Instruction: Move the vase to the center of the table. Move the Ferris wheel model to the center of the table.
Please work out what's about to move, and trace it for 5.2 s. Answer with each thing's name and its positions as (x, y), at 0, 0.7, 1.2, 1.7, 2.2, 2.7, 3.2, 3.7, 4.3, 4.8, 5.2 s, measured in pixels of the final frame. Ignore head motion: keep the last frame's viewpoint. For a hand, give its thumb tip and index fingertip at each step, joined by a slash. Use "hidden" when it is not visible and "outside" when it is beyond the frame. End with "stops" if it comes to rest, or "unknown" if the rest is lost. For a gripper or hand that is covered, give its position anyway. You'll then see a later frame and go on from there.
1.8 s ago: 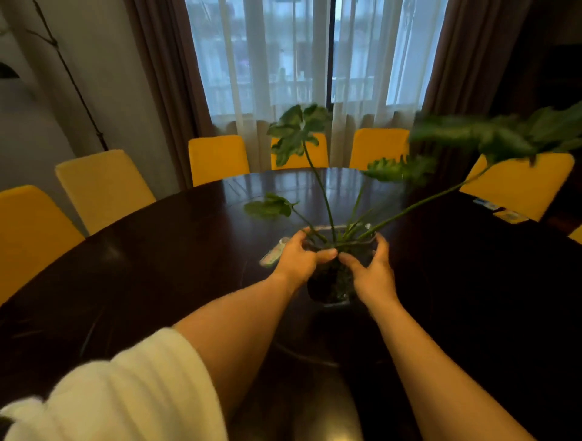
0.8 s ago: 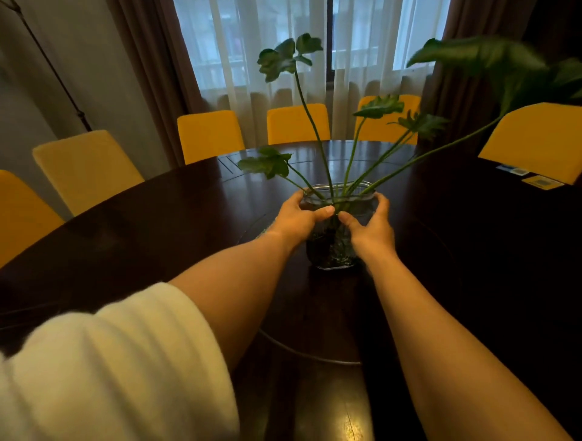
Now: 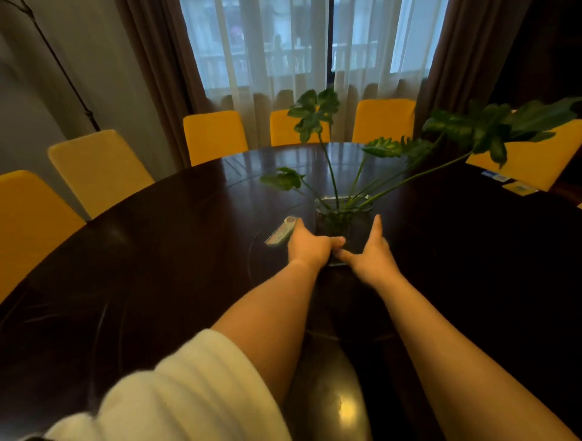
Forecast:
metal Ferris wheel model: (0, 0) (0, 0) (0, 0) (0, 0) (0, 0) (0, 0) (0, 0) (0, 0) (0, 0) outside outside
left hand: (345, 238)/(300, 220) (392, 350)/(335, 310) unknown
right hand: (333, 251)/(381, 215) (388, 361)/(464, 284) unknown

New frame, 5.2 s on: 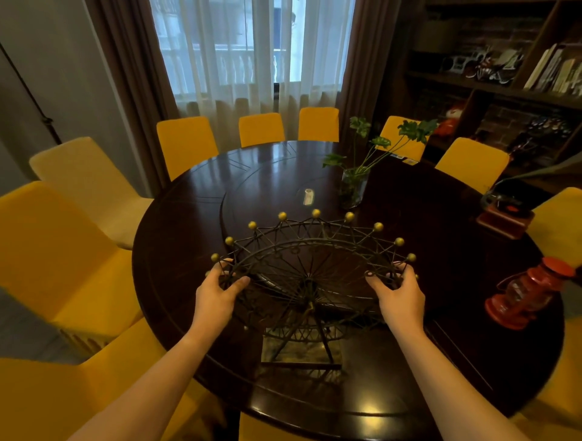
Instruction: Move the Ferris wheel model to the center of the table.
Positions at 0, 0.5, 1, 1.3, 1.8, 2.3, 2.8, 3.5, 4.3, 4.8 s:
metal Ferris wheel model: (308, 286) (310, 228) (316, 196) (314, 187) (317, 182) stops
left hand: (247, 279)/(236, 260) (244, 209)/(231, 189) (260, 172)/(250, 154) (265, 161)/(257, 146) (278, 154)/(272, 144) (283, 155)/(277, 146) (282, 154)/(277, 145) (283, 153)/(278, 144) (282, 152)/(268, 133) (299, 175)/(291, 150)
right hand: (368, 275)/(389, 266) (376, 214)/(404, 207) (372, 182)/(398, 177) (364, 174)/(387, 170) (360, 171)/(379, 168) (359, 171)/(377, 168) (358, 172)/(375, 170) (359, 170)/(378, 168) (360, 179)/(387, 174) (348, 197)/(378, 178)

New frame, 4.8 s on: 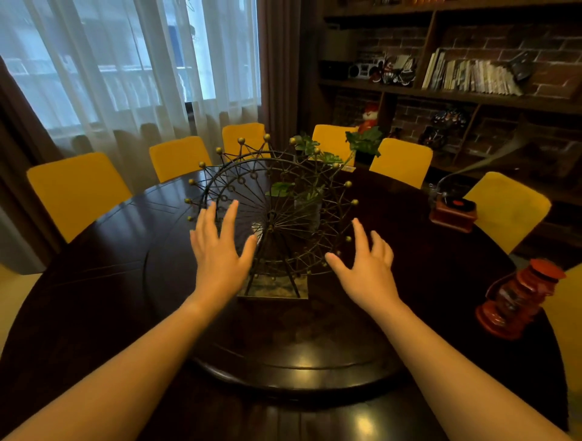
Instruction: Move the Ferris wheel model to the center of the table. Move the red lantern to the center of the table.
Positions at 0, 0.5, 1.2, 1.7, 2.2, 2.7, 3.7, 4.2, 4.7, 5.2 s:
red lantern: (518, 299) (518, 299) (518, 299) (518, 299) (518, 299) (518, 299) (516, 299) (520, 298) (489, 250) (403, 234)
left hand: (252, 236)/(233, 201) outside/(270, 381) unknown
right hand: (329, 252)/(360, 218) outside/(452, 360) unknown

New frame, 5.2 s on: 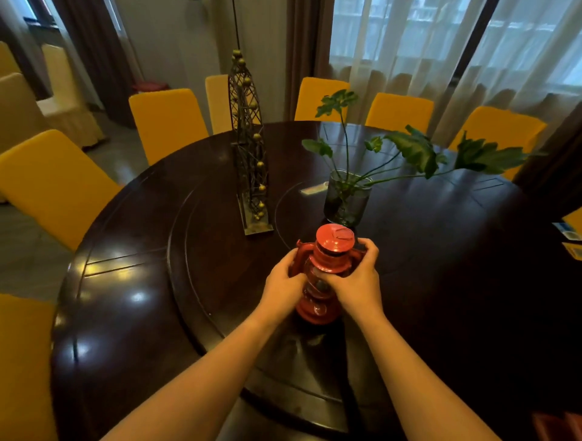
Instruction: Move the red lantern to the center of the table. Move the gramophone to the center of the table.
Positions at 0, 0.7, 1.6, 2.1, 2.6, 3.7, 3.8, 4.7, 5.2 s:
left hand: (312, 278)/(317, 247) (311, 271)/(317, 240) (283, 319)/(272, 276) outside unknown
right hand: (313, 272)/(353, 239) (315, 260)/(353, 228) (331, 316)/(394, 287) outside unknown

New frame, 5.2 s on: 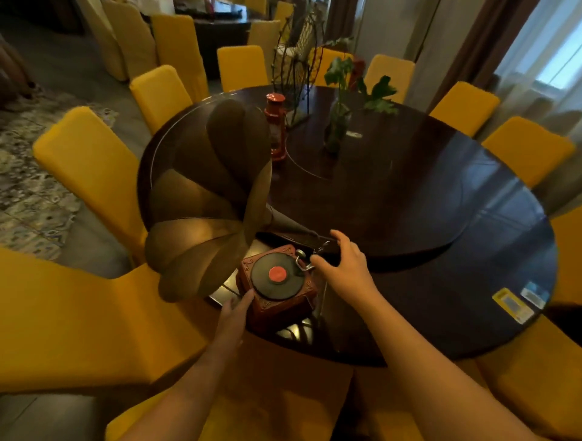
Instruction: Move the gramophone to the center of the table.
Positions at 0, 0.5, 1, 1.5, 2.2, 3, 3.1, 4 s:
gramophone with brass horn: (259, 241) (260, 248) (270, 243) (282, 232) (331, 144) (352, 133) (352, 133) (349, 142)
left hand: (253, 292)/(240, 294) (266, 287)/(253, 288) (280, 281)/(269, 290) (283, 280)/(281, 283) (321, 190)/(317, 192) (345, 168)/(343, 171) (344, 169)/(343, 172) (342, 177)/(339, 179)
right hand: (313, 254)/(333, 229) (302, 235)/(301, 229) (313, 228)/(307, 227) (322, 221)/(314, 213) (374, 133)/(366, 133) (390, 128)/(382, 124) (389, 130)/(381, 125) (387, 140)/(378, 131)

